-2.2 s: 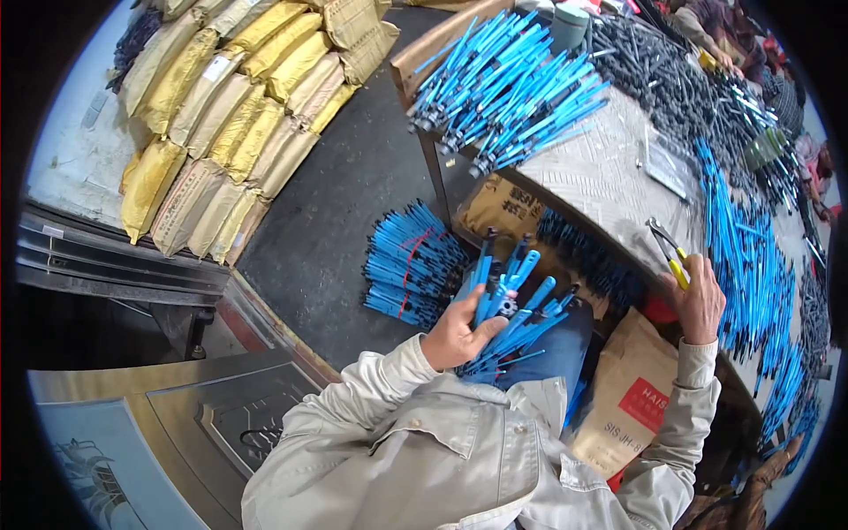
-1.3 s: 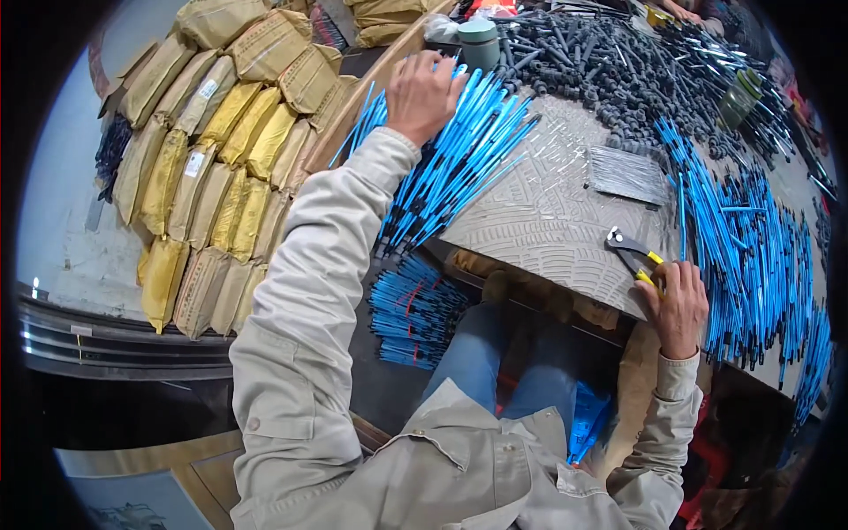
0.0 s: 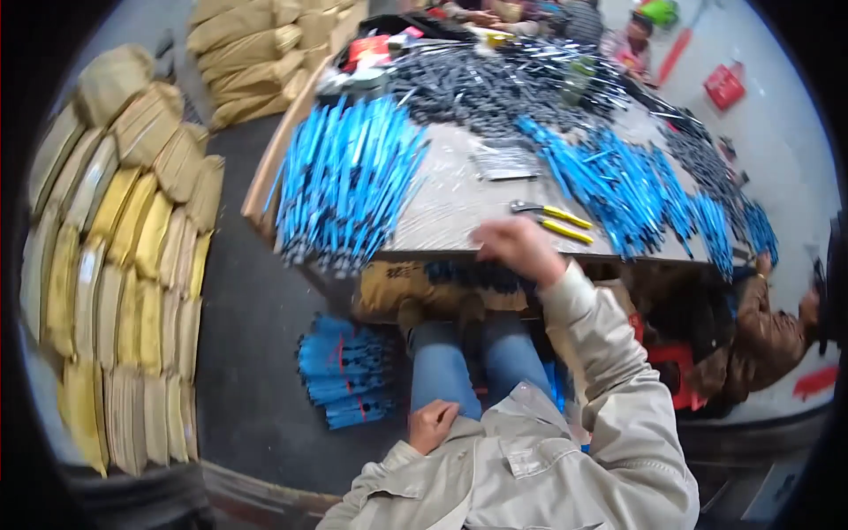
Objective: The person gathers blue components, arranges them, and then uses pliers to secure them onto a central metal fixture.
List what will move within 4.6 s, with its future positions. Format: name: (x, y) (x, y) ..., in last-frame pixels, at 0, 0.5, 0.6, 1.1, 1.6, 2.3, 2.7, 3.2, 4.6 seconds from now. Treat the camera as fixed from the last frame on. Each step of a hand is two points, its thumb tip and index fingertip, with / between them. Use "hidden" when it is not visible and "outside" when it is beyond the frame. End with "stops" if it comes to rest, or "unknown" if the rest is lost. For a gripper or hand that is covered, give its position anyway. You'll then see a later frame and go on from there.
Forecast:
bunch of blue umbrella ribs: hidden hidden hidden (598, 207) (628, 157) (551, 260) (481, 250) (475, 251) (505, 280)
loose batch of blue umbrella ribs: (669, 192) (669, 192) (669, 192) (669, 192) (669, 192) (669, 192) (669, 192) (661, 200) (657, 223)
left hand: (453, 408)/(454, 407) (448, 394)/(449, 394) (448, 391)/(448, 392) (455, 385)/(450, 386) (483, 363)/(482, 363) (528, 205)/(526, 194) (447, 186)/(471, 188) (443, 199)/(460, 201) (473, 253)/(489, 253)
right hand: (484, 241)/(479, 243) (582, 153)/(590, 154) (600, 142)/(604, 146) (590, 184)/(596, 191) (629, 169)/(625, 171) (558, 331)/(563, 307) (688, 229)/(695, 225) (673, 203)/(688, 214) (669, 226)/(672, 232)

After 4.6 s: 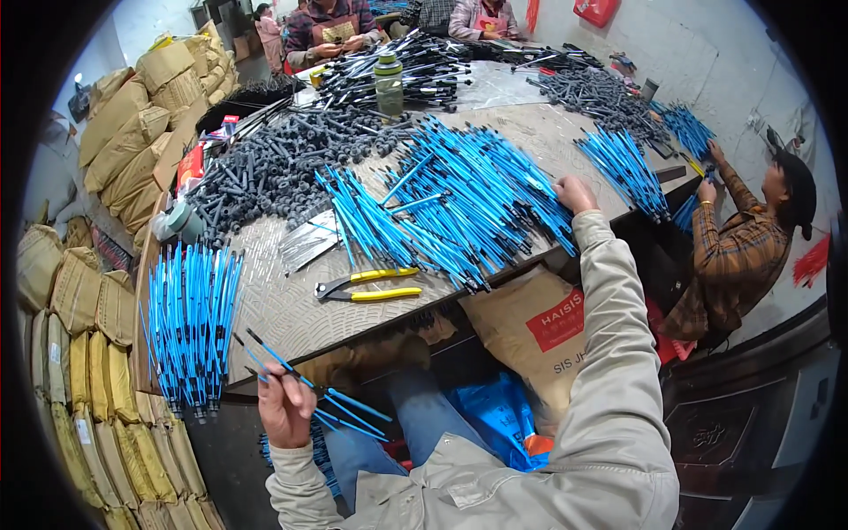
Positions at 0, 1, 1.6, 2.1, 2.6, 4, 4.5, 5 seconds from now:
bunch of blue umbrella ribs: (307, 387) (377, 422) (389, 437) (358, 390) (352, 422) (322, 421) (315, 387) (319, 426)
blue folding umbrella rib: hidden (565, 149) (606, 256) (413, 373) (365, 413) hidden hidden hidden
blue folding umbrella rib: hidden hidden hidden hidden hidden (439, 187) (331, 358) hidden
left hand: (265, 378)/(276, 373) (370, 402)/(383, 407) (382, 416)/(397, 432) (357, 375)/(362, 353) (320, 400)/(323, 391) (312, 392)/(335, 386) (300, 366)/(314, 346) (275, 392)/(292, 380)
right hand: (552, 187)/(561, 190) (578, 175)/(577, 175) (602, 265)/(598, 276) (431, 420)/(430, 414) (408, 451)/(394, 441) (452, 228)/(457, 229) (373, 386)/(376, 381) (394, 201)/(406, 207)

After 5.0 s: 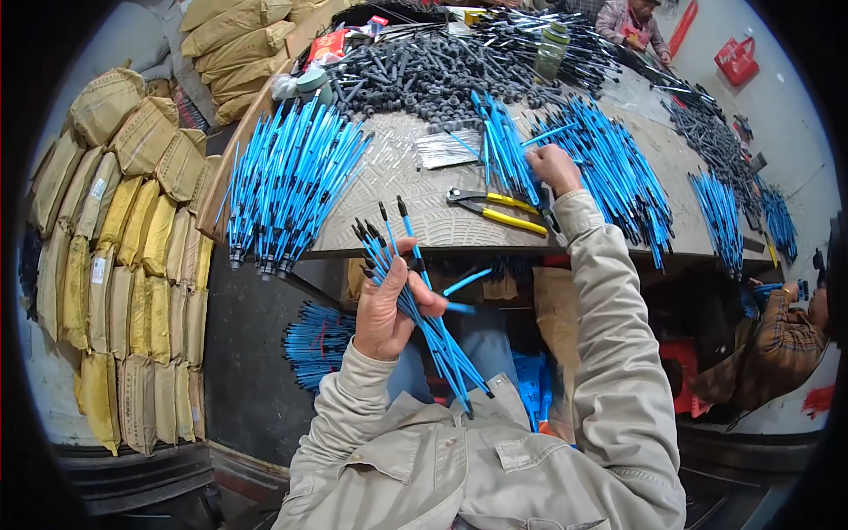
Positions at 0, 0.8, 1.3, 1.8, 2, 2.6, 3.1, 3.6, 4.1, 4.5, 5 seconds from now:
bunch of blue umbrella ribs: (421, 315) (412, 286) (416, 317) (405, 302) (403, 297) (396, 293) (368, 313) (396, 278) (406, 304) (409, 316) (441, 320)
blue folding umbrella rib: (537, 185) (476, 279) (428, 306) (414, 285) (415, 278) (433, 276) (522, 277) (448, 265) (419, 274) hidden hidden
blue folding umbrella rib: hidden hidden hidden hidden hidden hidden hidden hidden hidden (530, 127) (638, 180)
left hand: (391, 264)/(413, 259) (395, 242)/(416, 226) (415, 264)/(402, 251) (396, 248)/(389, 242) (392, 245)/(393, 239) (384, 258)/(404, 234) (321, 275)/(336, 247) (397, 250)/(411, 230) (374, 259)/(390, 253) (400, 290)/(413, 279) (445, 292)/(461, 286)
right hand: (536, 150)/(542, 160) (507, 331)/(499, 351) (463, 317)/(456, 316) (422, 312)/(430, 312) (430, 304)/(435, 306) (445, 287)/(440, 295) (538, 249)/(522, 256) (458, 294)/(454, 293) (495, 155)/(500, 160) (523, 123)/(536, 131) (630, 207)/(623, 209)

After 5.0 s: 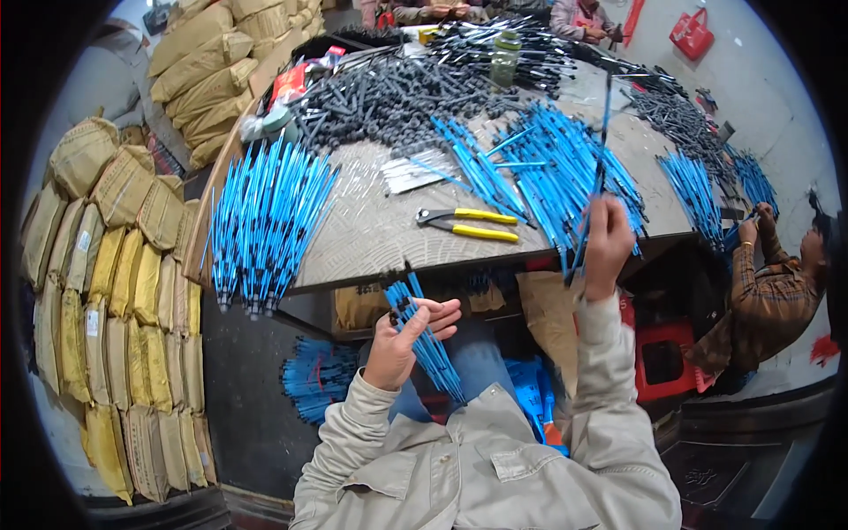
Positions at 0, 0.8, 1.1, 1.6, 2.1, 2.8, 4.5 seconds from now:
bunch of blue umbrella ribs: (424, 338) (424, 313) (411, 323) (415, 328) (418, 335) (384, 327) (427, 347)
blue folding umbrella rib: (599, 172) (443, 308) (416, 299) hidden hidden hidden hidden
blue folding umbrella rib: hidden hidden hidden hidden (510, 128) (520, 268) hidden
left hand: (424, 310)/(439, 302) (390, 293)/(400, 276) (388, 298)/(394, 281) (380, 316)/(395, 306) (414, 312)/(424, 301) (377, 292)/(389, 287) (418, 309)/(422, 300)
right hand: (595, 201)/(588, 203) (482, 336)/(485, 322) (460, 340)/(459, 328) (479, 154)/(489, 156) (519, 135)/(524, 138) (541, 289)/(538, 284) (532, 129)/(540, 129)

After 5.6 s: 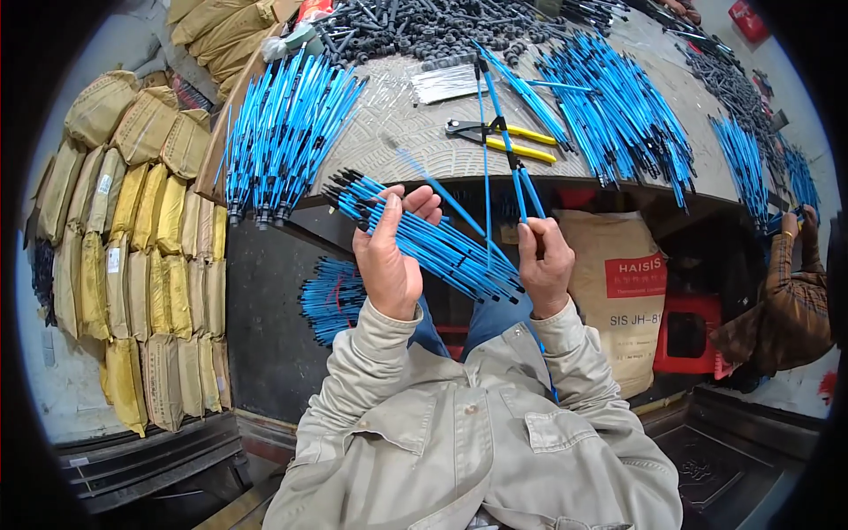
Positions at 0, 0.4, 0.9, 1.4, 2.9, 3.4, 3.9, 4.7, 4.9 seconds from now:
yellow-handled pliers: (501, 138) (501, 138) (501, 138) (501, 138) (501, 138) (501, 138) (480, 139) (530, 135) (530, 135)
bunch of blue umbrella ribs: (427, 241) (414, 232) (402, 230) (419, 246) (443, 301) (439, 199) (432, 196) (425, 161) (431, 159)
blue folding umbrella rib: (511, 166) (447, 203) (422, 209) hidden hidden hidden hidden hidden hidden
left hand: (388, 199)/(398, 188) (389, 197)/(400, 188) (398, 203)/(391, 191) (450, 269)/(452, 248) (447, 332)/(493, 321) (456, 243)/(472, 223) (448, 236)/(460, 212) (439, 186)/(448, 172) (437, 175)/(449, 167)
right hand: (524, 226)/(527, 223) (495, 256)/(495, 245) (483, 267)/(487, 245) (509, 214)/(446, 197) (526, 158)/(410, 172) (438, 147)/(435, 98) (497, 149)/(476, 119) (455, 76)/(457, 75) (458, 64)/(461, 65)

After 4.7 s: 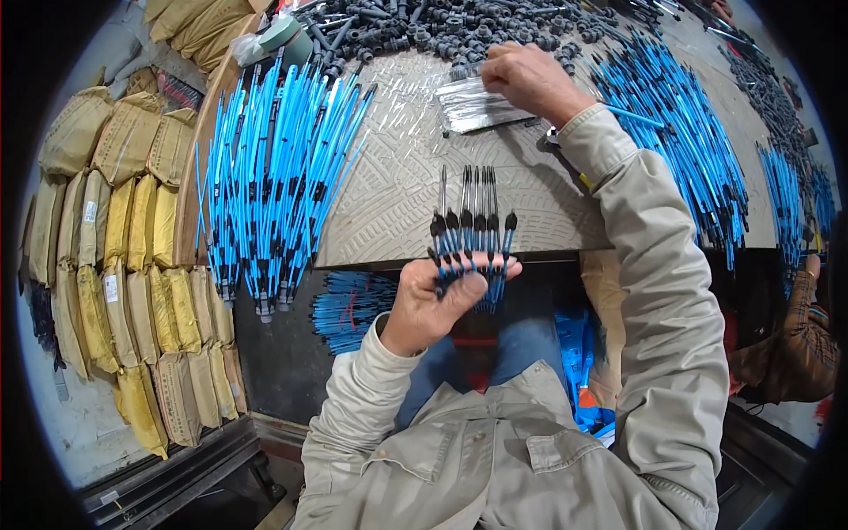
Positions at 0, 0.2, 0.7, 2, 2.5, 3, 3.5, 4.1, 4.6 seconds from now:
thin metal wire: hidden (497, 78) (518, 262) (497, 260) (498, 257) (487, 265) stops
left hand: (492, 288)/(503, 263) (491, 276)/(504, 255) (493, 286)/(497, 266) (496, 281)/(495, 277) (474, 273)/(497, 260) (464, 268)/(477, 264) (475, 281)/(508, 263) (469, 271)/(493, 275) (477, 275)/(468, 299)
right hand: (494, 86)/(496, 84) (503, 76)/(507, 76) (555, 270)/(548, 261) (532, 267)/(531, 257) (536, 264)/(538, 258) (531, 269)/(528, 262) (538, 263)/(527, 256) (534, 272)/(528, 262) (531, 274)/(522, 264)

